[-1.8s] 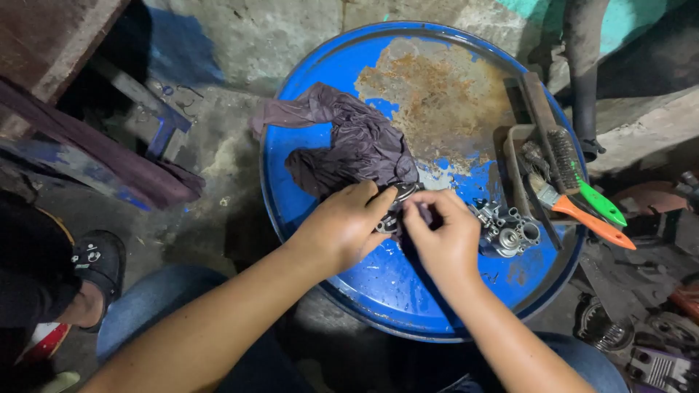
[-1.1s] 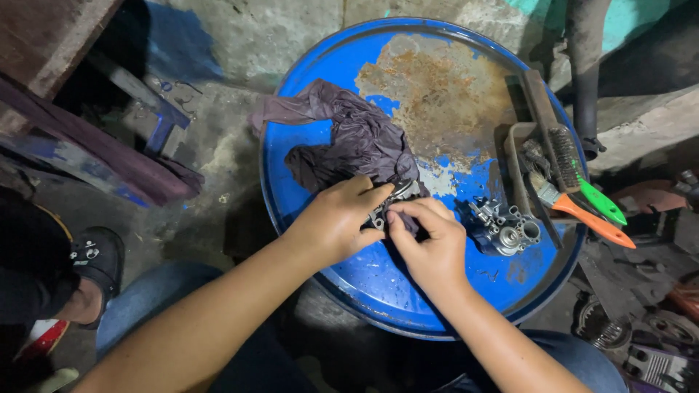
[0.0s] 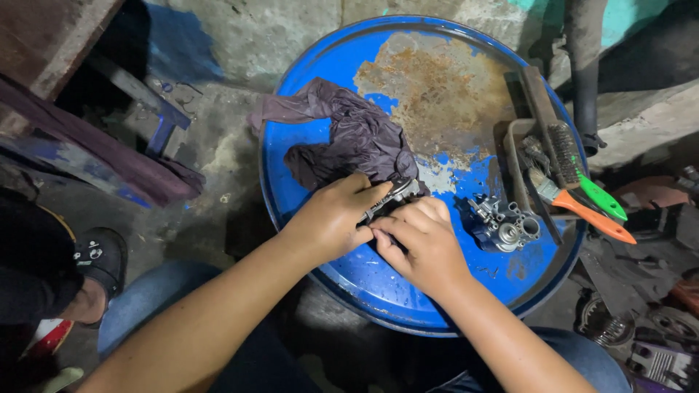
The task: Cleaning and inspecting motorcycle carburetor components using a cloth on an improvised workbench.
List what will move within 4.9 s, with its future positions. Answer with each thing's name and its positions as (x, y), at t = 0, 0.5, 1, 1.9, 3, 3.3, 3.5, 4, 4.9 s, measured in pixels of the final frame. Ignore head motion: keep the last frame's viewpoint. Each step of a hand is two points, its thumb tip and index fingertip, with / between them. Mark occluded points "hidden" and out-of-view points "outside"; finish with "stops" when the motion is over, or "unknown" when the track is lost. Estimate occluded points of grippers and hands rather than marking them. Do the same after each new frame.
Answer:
left hand: (368, 219)/(390, 187) (386, 224)/(391, 182) (380, 227)/(389, 185) (389, 225)/(391, 184) (378, 225)/(392, 183) (380, 217)/(391, 182) (370, 220)/(388, 181) (372, 224)/(389, 182) (385, 226)/(386, 181)
right hand: (374, 229)/(374, 227) (412, 213)/(409, 208) (388, 220)/(390, 219) (405, 204)/(402, 198) (399, 222)/(387, 215) (392, 222)/(383, 215) (382, 232)/(382, 216) (377, 239)/(371, 227) (387, 233)/(392, 195)

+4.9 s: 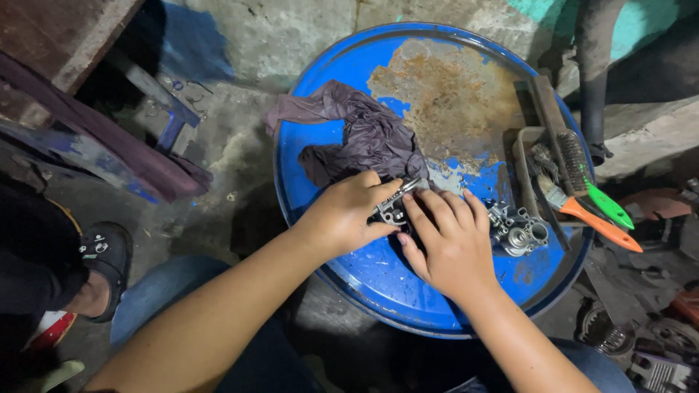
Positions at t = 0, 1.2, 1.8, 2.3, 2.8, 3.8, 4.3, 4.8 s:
right hand: (400, 234)/(406, 197) (410, 215)/(412, 204) (450, 212)/(448, 208) (426, 222)/(425, 213) (410, 240)/(407, 232) (452, 216)/(449, 209) (442, 217)/(431, 212) (423, 216)/(428, 214)

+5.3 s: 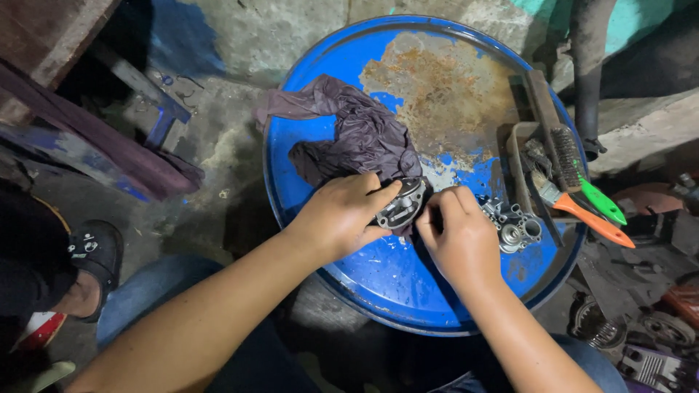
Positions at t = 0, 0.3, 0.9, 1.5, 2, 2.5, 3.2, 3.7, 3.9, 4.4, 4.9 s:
grey metal carburetor part: (399, 205) (399, 204) (399, 204) (398, 203) (398, 204) (399, 205) (401, 207) (400, 215) (400, 219) (397, 224) (398, 228)
left hand: (384, 230)/(403, 180) (384, 231)/(400, 181) (384, 231)/(400, 181) (381, 229)/(393, 184) (387, 228)/(396, 183) (384, 228)/(402, 185) (379, 218)/(407, 200) (396, 237)/(407, 187) (394, 242)/(405, 195) (384, 239)/(405, 203) (404, 255)/(410, 204)
right hand: (431, 208)/(433, 208) (433, 205)/(433, 207) (437, 212)/(441, 180) (396, 238)/(391, 232) (428, 211)/(427, 206) (451, 198)/(457, 197) (440, 204)/(431, 191) (435, 211)/(431, 205) (434, 212)/(431, 206) (436, 216)/(435, 204) (424, 230)/(420, 221)

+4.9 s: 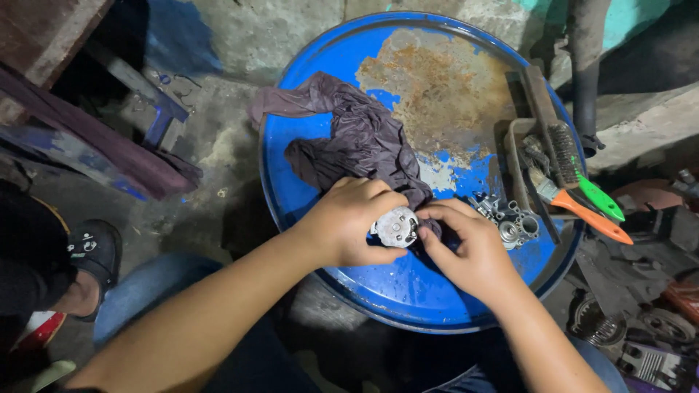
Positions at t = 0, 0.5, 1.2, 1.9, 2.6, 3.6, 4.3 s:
left hand: (400, 253)/(406, 201) (396, 249)/(403, 209) (406, 229)/(414, 217) (405, 221)/(405, 209) (398, 228)/(403, 200) (393, 229)/(397, 195) (396, 234)/(400, 213)
right hand: (420, 228)/(416, 218) (421, 239)/(424, 225) (431, 230)/(419, 232) (445, 209)/(454, 208) (431, 201)/(447, 197) (429, 206)/(427, 205) (425, 210)/(427, 197)

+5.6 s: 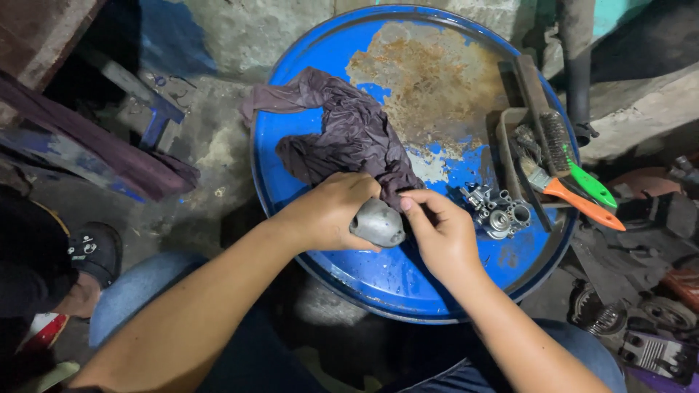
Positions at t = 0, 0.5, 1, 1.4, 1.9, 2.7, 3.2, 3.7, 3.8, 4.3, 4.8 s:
left hand: (375, 249)/(376, 201) (379, 245)/(379, 201) (378, 246)/(379, 204) (379, 244)/(371, 208) (384, 243)/(368, 212) (377, 246)/(379, 205) (379, 248)/(376, 208) (378, 251)/(375, 209) (380, 248)/(369, 211) (382, 246)/(366, 213) (381, 247)/(373, 212)
right hand: (409, 202)/(400, 199) (399, 203)/(396, 203) (396, 203)/(392, 202) (389, 217)/(387, 213) (389, 220)/(387, 216) (408, 201)/(407, 194) (408, 204)/(402, 199) (404, 205)/(401, 202) (393, 214)/(390, 211) (392, 205)/(389, 204) (395, 204)/(392, 200)

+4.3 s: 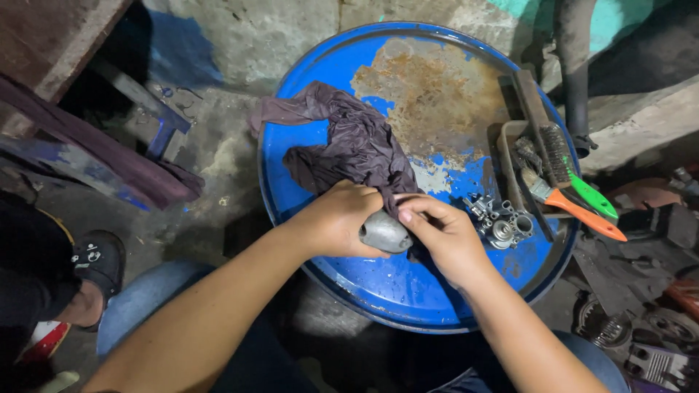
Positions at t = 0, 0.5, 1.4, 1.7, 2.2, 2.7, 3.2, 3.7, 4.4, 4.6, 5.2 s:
grey metal carburetor part: (384, 231) (385, 232) (381, 232) (385, 231) (382, 232) (388, 218) (417, 193) (395, 185) (349, 181) (352, 185) (371, 218)
dark purple cloth: (357, 146) (357, 145) (357, 147) (358, 147) (357, 148) (359, 148) (355, 150) (381, 166) (408, 170) (411, 169) (362, 150)
left hand: (386, 255)/(371, 222) (385, 256)/(378, 221) (395, 257)/(378, 223) (395, 258)/(376, 223) (390, 257)/(371, 225) (392, 243)/(381, 203) (423, 236)/(400, 182) (396, 200)/(393, 178) (330, 141)/(367, 163) (332, 142)/(374, 171) (359, 156)/(389, 185)
right hand: (397, 215)/(394, 214) (399, 213)/(396, 210) (391, 229)/(388, 221) (400, 213)/(395, 212) (395, 217)/(392, 210) (395, 238)/(409, 202) (424, 215)/(451, 196) (465, 199)/(458, 185) (490, 194)/(484, 171) (486, 208)/(489, 182) (392, 226)/(376, 202)

